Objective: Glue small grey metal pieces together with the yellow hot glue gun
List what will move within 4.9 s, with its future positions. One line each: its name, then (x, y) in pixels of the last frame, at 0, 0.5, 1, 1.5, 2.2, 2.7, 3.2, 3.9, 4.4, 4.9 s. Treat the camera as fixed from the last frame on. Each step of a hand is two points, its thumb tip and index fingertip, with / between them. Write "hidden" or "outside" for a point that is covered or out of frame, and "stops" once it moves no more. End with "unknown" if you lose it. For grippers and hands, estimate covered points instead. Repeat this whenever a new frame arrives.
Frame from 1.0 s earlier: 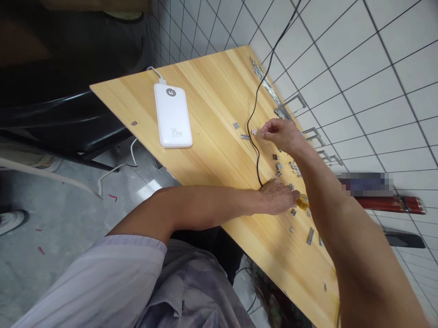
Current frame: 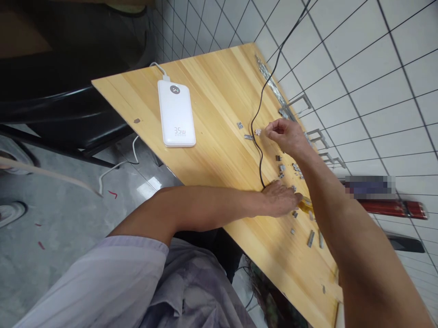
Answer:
yellow hot glue gun: (305, 203) (303, 205) (303, 206) (304, 204) (304, 205) (302, 205) (305, 205) (317, 198) (267, 133) (251, 130)
left hand: (297, 207)/(294, 201) (298, 207)/(294, 201) (297, 207)/(295, 201) (297, 206)/(293, 201) (297, 206)/(294, 201) (295, 206)/(295, 201) (296, 206)/(294, 201) (312, 201)/(309, 193) (271, 142)/(259, 136) (253, 139)/(239, 134)

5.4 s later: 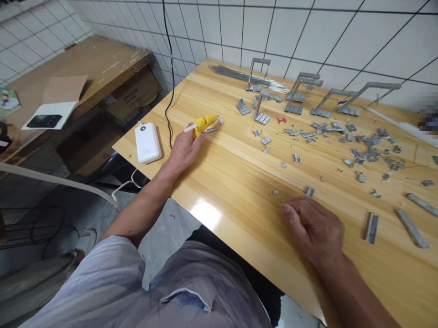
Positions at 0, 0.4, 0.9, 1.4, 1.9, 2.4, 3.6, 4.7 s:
yellow hot glue gun: (205, 124) (206, 126) (214, 135) (216, 137) (216, 137) (215, 135) stops
left hand: (205, 131)/(202, 135) (206, 133)/(205, 133) (203, 142)/(208, 131) (203, 144)/(208, 133) (204, 145)/(210, 134) (203, 144)/(209, 133) stops

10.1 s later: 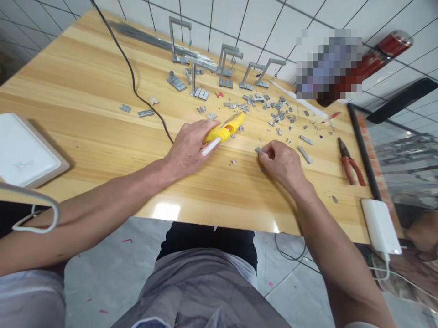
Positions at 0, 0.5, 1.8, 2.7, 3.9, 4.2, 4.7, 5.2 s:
yellow hot glue gun: (223, 130) (228, 138) (226, 144) (231, 161) (239, 174) stops
left hand: (219, 138)/(221, 129) (228, 147)/(225, 139) (228, 155)/(222, 146) (230, 169)/(228, 159) (232, 178)/(237, 168) stops
right hand: (264, 155)/(264, 156) (265, 155)/(257, 151) (259, 154)/(252, 152) (275, 150)/(270, 154) (266, 150)/(257, 153) stops

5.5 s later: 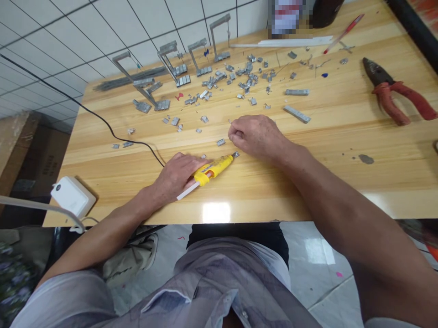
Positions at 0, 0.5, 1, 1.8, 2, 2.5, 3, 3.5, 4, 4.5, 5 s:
yellow hot glue gun: (213, 169) (212, 170) (211, 170) (214, 169) (212, 168) (208, 161) (208, 159) (208, 162) (211, 170) (214, 167) (209, 162)
left hand: (204, 176)/(211, 163) (203, 176)/(210, 163) (202, 176)/(210, 163) (204, 175)/(211, 162) (202, 176)/(210, 164) (208, 169)/(201, 175) (208, 168)/(195, 178) (208, 172)/(204, 172) (204, 178)/(208, 169) stops

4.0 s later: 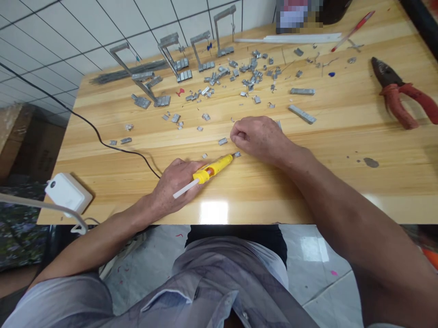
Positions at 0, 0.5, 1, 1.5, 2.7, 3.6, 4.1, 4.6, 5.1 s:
yellow hot glue gun: (212, 169) (215, 167) (210, 161) hidden (207, 137) (206, 141) (205, 147) (211, 149) (196, 141)
right hand: (239, 136)/(233, 142) (238, 136)/(233, 142) (238, 136)/(233, 142) (239, 136)/(233, 142) (241, 135)/(234, 141) (241, 134)/(234, 140) (240, 133)/(233, 139) (241, 133)/(233, 138) (242, 128)/(235, 133)

